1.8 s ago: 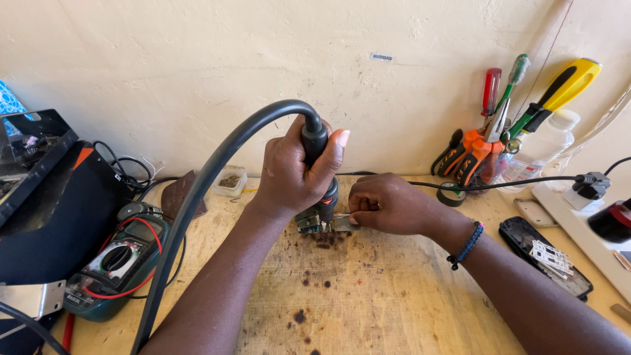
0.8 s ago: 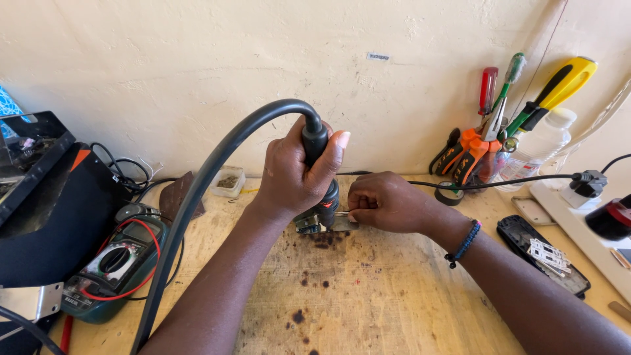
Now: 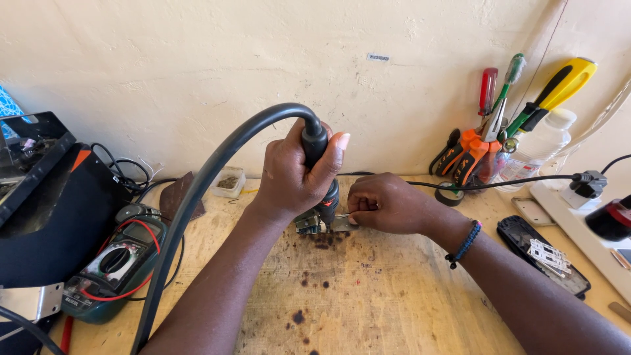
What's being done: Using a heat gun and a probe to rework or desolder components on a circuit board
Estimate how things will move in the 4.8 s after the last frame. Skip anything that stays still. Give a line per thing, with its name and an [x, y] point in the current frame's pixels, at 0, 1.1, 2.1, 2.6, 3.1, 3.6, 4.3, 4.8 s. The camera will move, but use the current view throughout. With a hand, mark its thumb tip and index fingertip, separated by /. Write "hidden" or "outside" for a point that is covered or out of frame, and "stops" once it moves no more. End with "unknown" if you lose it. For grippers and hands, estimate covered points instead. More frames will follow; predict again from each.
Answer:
black heat gun: [326, 194] [327, 195] [327, 194] [326, 193] [326, 193] [325, 193] [318, 190] [309, 180]
thin metal probe: [348, 215] [349, 205] [351, 196] [352, 204] [348, 227] stops
left hand: [340, 135]/[329, 147] [340, 136]/[329, 150] [337, 133]/[328, 147] [336, 134]/[325, 148] [336, 133]/[326, 146] [336, 134]/[327, 146] [328, 129]/[319, 142] [316, 120]/[312, 138]
right hand: [352, 216]/[355, 216] [354, 206]/[356, 205] [354, 199]/[356, 197] [358, 207]/[361, 207] [355, 226]/[361, 226] [350, 224]/[357, 226] stops

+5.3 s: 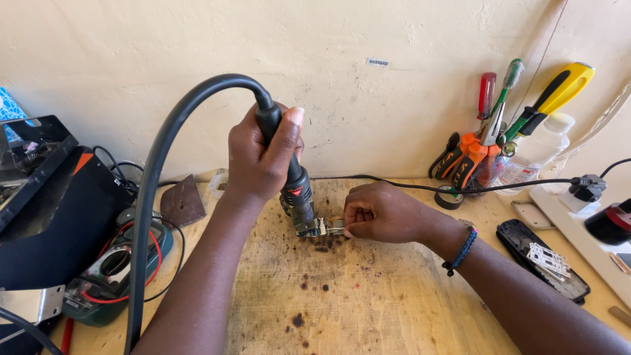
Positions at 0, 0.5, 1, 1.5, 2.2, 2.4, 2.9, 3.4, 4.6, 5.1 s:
black heat gun: [292, 173] [278, 167] [293, 178] [307, 195] [311, 199] [312, 198] [292, 180] [308, 195] [279, 171] [275, 169]
left hand: [296, 113]/[298, 132] [278, 106]/[281, 127] [292, 123]/[294, 142] [318, 142]/[311, 156] [323, 145]/[313, 158] [324, 146]/[312, 157] [294, 125]/[293, 143] [318, 141]/[310, 155] [271, 114]/[278, 132] [267, 113]/[274, 131]

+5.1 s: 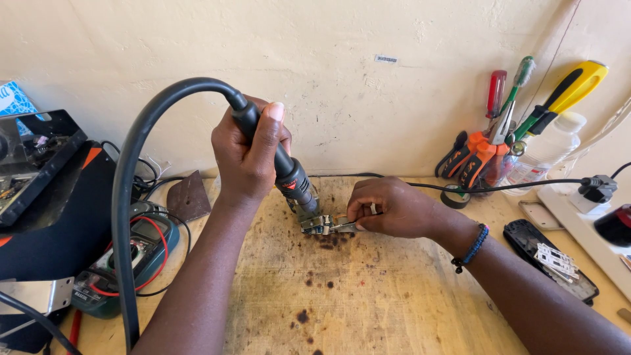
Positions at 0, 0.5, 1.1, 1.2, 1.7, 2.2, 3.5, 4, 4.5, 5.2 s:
black heat gun: [282, 165] [280, 163] [255, 149] [246, 144] [242, 144] [256, 148] [323, 137] [352, 145] [353, 152] [351, 154]
thin metal probe: [354, 223] [353, 222] [369, 193] [366, 183] [343, 178] [382, 154] [373, 165] stops
small silver connector: [326, 227] [325, 231] [327, 244] stops
left hand: [275, 108]/[281, 127] [272, 106]/[278, 125] [222, 89]/[238, 114] [207, 86]/[228, 112] [196, 86]/[223, 110] [234, 92]/[245, 123] [343, 79]/[315, 81] [388, 126]/[384, 103] [389, 119]/[386, 116] [390, 120]/[379, 129]
right hand: [356, 223]/[353, 222] [354, 223]/[351, 221] [367, 201]/[359, 192] [371, 191]/[364, 184] [348, 182]/[336, 172] [374, 163]/[359, 139] [356, 170]/[359, 179] stops

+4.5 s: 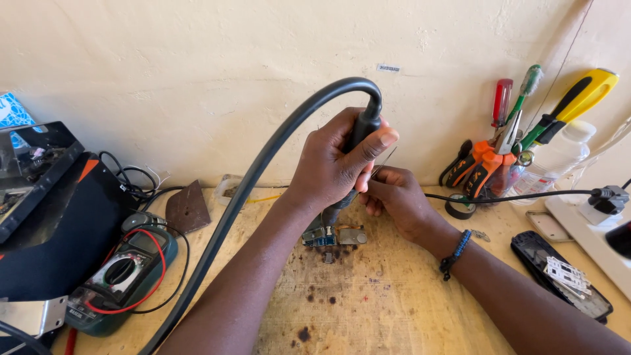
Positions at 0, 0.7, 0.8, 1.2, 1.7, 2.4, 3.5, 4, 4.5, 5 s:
black heat gun: [353, 166] [351, 169] [350, 171] [350, 173] [342, 169] [345, 172] [345, 173] [345, 175] [345, 170] [337, 167]
left hand: [390, 132]/[387, 129] [392, 134]/[380, 142] [388, 128]/[379, 144] [394, 140]/[380, 145] [375, 129]/[365, 145] [381, 136]/[368, 150] [379, 125]/[371, 151] [381, 128]/[370, 154] [378, 131]/[367, 143] [364, 120]/[356, 134]

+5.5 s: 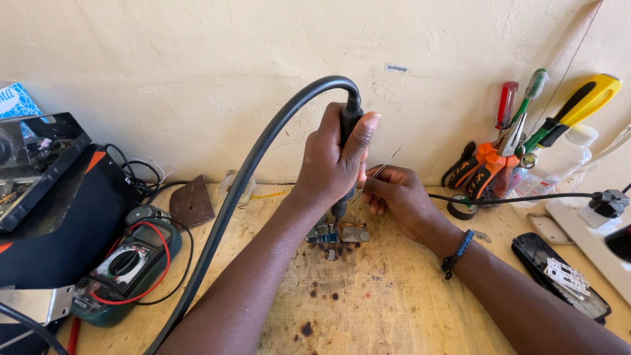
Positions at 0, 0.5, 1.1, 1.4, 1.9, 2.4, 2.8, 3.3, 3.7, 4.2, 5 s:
left hand: [372, 117]/[363, 130] [374, 117]/[364, 131] [367, 114]/[359, 128] [367, 112]/[358, 126] [360, 107]/[354, 124] [363, 110]/[357, 126] [367, 109]/[361, 131] stops

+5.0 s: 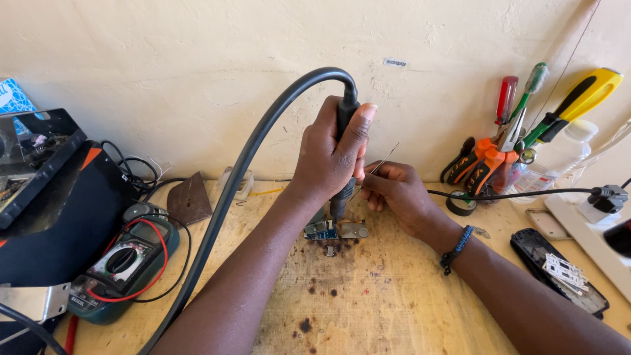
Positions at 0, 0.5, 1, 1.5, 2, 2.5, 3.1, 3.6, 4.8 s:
black heat gun: [343, 163] [343, 161] [345, 162] [344, 162] [341, 161] [317, 145] [323, 148] [333, 158] [341, 160]
thin metal probe: [375, 171] [376, 169] [380, 175] [385, 177] [373, 183] [357, 210] stops
left hand: [369, 106]/[361, 131] [367, 107]/[360, 127] [372, 110]/[363, 135] [371, 110]/[363, 131] [367, 107]/[359, 129] [319, 91]/[323, 105] [330, 91]/[333, 108] [356, 101]/[353, 121] [368, 105]/[361, 125]
right hand: [359, 178]/[357, 178] [358, 178]/[355, 176] [369, 166]/[355, 161] [368, 177]/[351, 170] [370, 188]/[357, 177] [356, 211]/[347, 209] stops

